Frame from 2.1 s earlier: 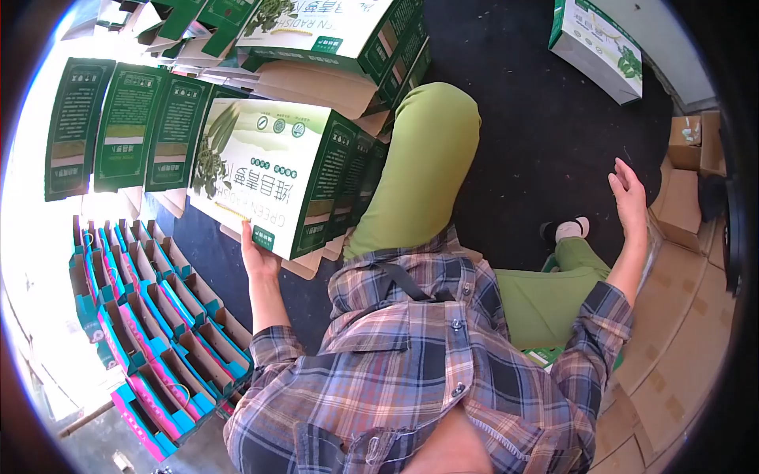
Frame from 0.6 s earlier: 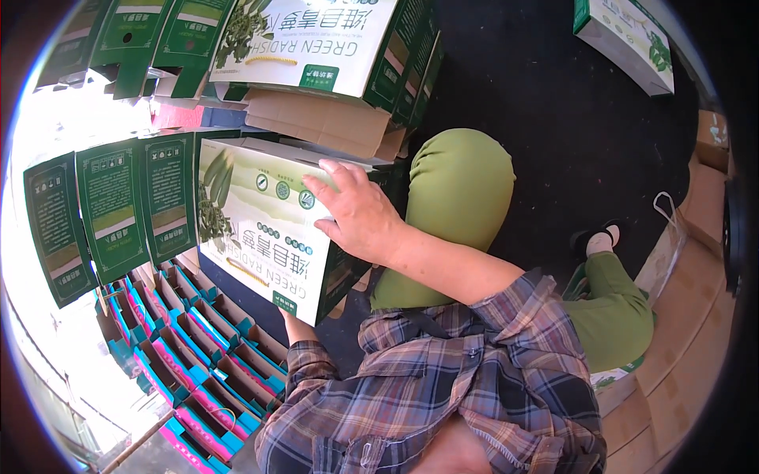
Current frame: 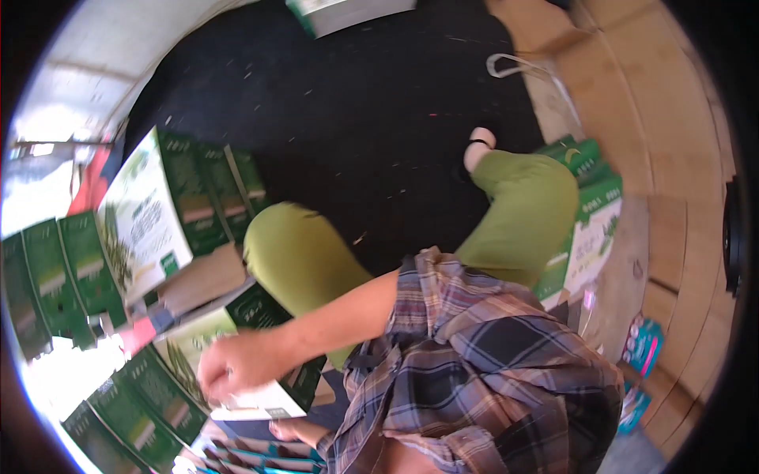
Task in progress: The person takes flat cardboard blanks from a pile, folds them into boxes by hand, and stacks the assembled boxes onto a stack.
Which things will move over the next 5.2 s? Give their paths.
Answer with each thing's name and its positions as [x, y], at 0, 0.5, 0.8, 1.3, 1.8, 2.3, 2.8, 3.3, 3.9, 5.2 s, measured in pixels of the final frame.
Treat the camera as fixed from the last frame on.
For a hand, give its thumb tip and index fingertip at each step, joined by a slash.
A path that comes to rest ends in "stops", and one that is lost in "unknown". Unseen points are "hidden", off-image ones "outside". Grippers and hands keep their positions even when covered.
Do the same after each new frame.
green and white radish gift box: [237, 350] [229, 376] stops
green and white radish gift box: [584, 239] [584, 239] [584, 239] [584, 239] [584, 239] [584, 239] [592, 244] [646, 249] [514, 20] [387, 108]
left hand: [227, 339]/[220, 331] [228, 287]/[215, 274] [214, 292]/[196, 277] [286, 162]/[288, 145] [306, 159]/[307, 148] [298, 163]/[299, 152] [307, 168]/[309, 157] [320, 160]/[322, 149] [250, 151]/[248, 139] [232, 155]/[232, 134]
right hand: [219, 399]/[220, 399] outside outside outside [624, 185]/[612, 178] [532, 268]/[528, 265] [559, 273]/[553, 266] [640, 257]/[635, 254] [571, 85]/[556, 65] [542, 39]/[529, 34]

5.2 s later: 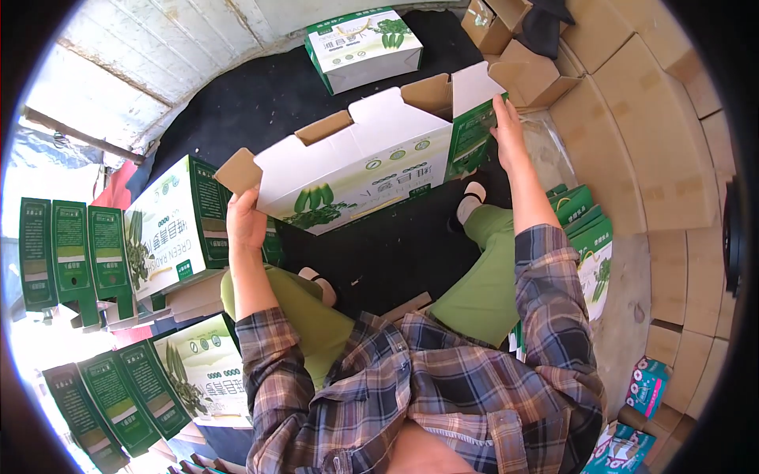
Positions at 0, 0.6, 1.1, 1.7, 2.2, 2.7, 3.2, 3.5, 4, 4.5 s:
green and white radish gift box: [370, 160] [385, 167] [381, 169] [378, 167] [383, 165] [363, 175] [374, 180] [376, 188] [366, 190] [359, 192]
left hand: [252, 185]/[255, 170] [284, 185]/[281, 169] [283, 184]/[279, 176] [282, 188]/[280, 179] [267, 194]/[268, 184] [245, 201]/[239, 188] [289, 180]/[279, 139] [327, 216]/[312, 185] [339, 233]/[319, 189] [245, 224]/[228, 206]
right hand: [499, 95]/[493, 92] [493, 103]/[483, 116] [467, 123]/[481, 102] [460, 163]/[465, 112] [482, 143]/[479, 108] [471, 152]/[461, 124] [483, 169]/[468, 136] [485, 170]/[469, 137] [454, 167]/[443, 151] [441, 183]/[430, 157]

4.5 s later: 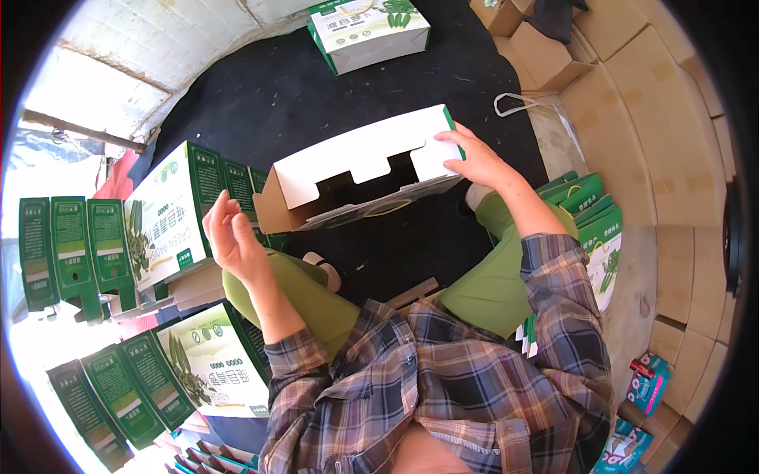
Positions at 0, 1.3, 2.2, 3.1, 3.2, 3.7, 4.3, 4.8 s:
green and white radish gift box: [362, 175] [370, 167] [372, 170] [387, 206] [387, 196] [370, 156] [378, 173] [380, 173]
left hand: [240, 212]/[223, 194] [351, 211]/[337, 184] [353, 216]/[339, 190] [290, 183]/[294, 193] [292, 190]/[284, 185] [283, 190]/[291, 184] [301, 193]/[294, 186] [330, 208]/[316, 177]
right hand: [449, 165]/[438, 137] [435, 185]/[426, 156] [436, 190]/[430, 164] [459, 142]/[453, 162] [464, 132]/[456, 150] [462, 138]/[458, 137] [457, 155]/[455, 151] [451, 153]/[446, 149]

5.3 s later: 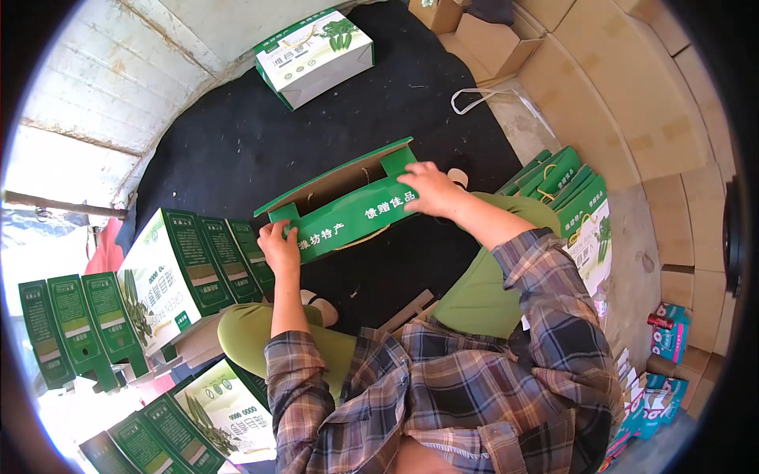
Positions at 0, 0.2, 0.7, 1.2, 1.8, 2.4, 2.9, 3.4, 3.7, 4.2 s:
green and white radish gift box: [346, 204] [344, 203] [344, 201] [354, 208] [319, 158] [108, 265] [133, 277] stops
green and white radish gift box: [589, 239] [589, 239] [589, 239] [589, 239] [589, 239] [589, 239] [589, 239] [589, 239] [607, 264] [617, 263]
left hand: [293, 231]/[286, 222] [300, 232]/[293, 224] [328, 255]/[310, 217] [341, 247]/[325, 214] [305, 224]/[277, 210] [120, 322]/[129, 305] [131, 326]/[145, 316] [133, 366]/[130, 369] [183, 279]/[152, 279] [268, 249]/[254, 229]
right hand: [410, 207]/[402, 179] [414, 215]/[395, 179] [414, 206]/[394, 179] [415, 213]/[394, 178] [296, 464]/[248, 431] [544, 178]/[531, 138] [545, 226]/[543, 221] [520, 280]/[515, 280] [526, 286]/[520, 287] [552, 290]/[544, 289]

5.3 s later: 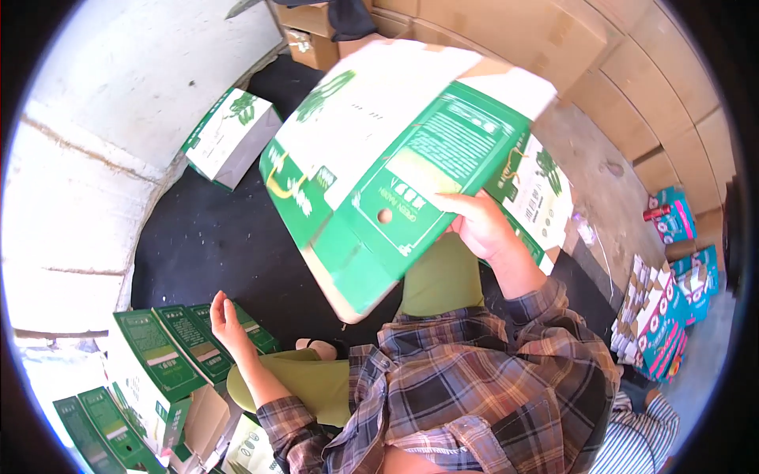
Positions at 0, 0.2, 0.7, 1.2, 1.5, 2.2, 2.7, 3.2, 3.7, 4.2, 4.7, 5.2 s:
green and white radish gift box: [391, 166] [313, 173] [220, 239] [252, 236] [255, 233] [263, 233] [275, 244] [279, 243] [280, 243] [277, 249] [277, 247] [289, 252]
left hand: [227, 300]/[221, 291] [206, 301]/[198, 295] [171, 334]/[173, 332] [201, 310]/[194, 305] [205, 307]/[198, 303] [224, 307]/[210, 305] [240, 304]/[217, 304] [248, 291]/[217, 273] [265, 277]/[231, 252] [257, 280]/[221, 262] [253, 289]/[253, 281] [245, 279]/[224, 278]
right hand: [441, 193]/[425, 179] [389, 186]/[373, 175] [321, 155]/[313, 142] [311, 133]/[355, 84] [322, 129]/[357, 83] [332, 141]/[332, 97] [328, 162]/[310, 135] [329, 162]/[313, 138] [318, 181]/[300, 153] [329, 193]/[295, 183] [327, 193]/[292, 178] [326, 184]/[320, 179]

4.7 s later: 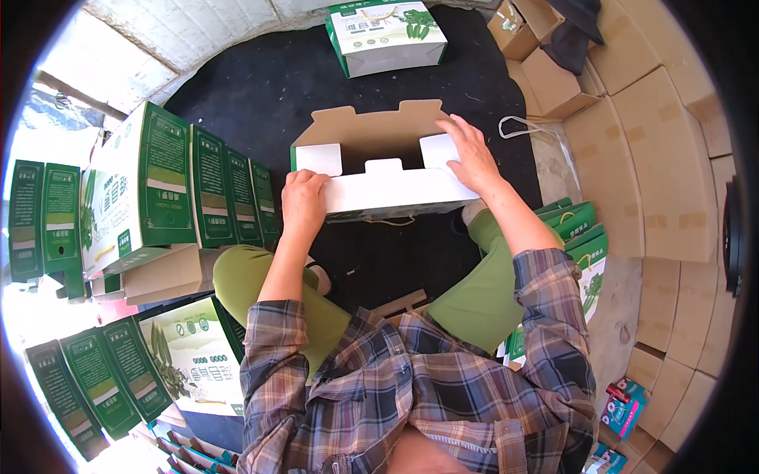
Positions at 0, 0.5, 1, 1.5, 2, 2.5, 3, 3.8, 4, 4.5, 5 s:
green and white radish gift box: [379, 168] [387, 182] [387, 194] [391, 207] [397, 187] [380, 170] [384, 179] stops
left hand: [318, 184]/[325, 177] [317, 169]/[296, 150] [337, 192]/[320, 157] [300, 165]/[296, 165] [307, 182]/[298, 170] [298, 188]/[304, 190] [316, 185]/[307, 176] [326, 194]/[323, 176] [348, 208]/[338, 177] [345, 219]/[342, 179] [359, 219]/[353, 173]
right hand: [455, 162]/[442, 124] [462, 156]/[462, 147] [440, 181]/[445, 147] [472, 144]/[470, 148] [489, 151]/[475, 161] [466, 181]/[461, 175] [466, 165]/[460, 155] [450, 205]/[443, 167] stops

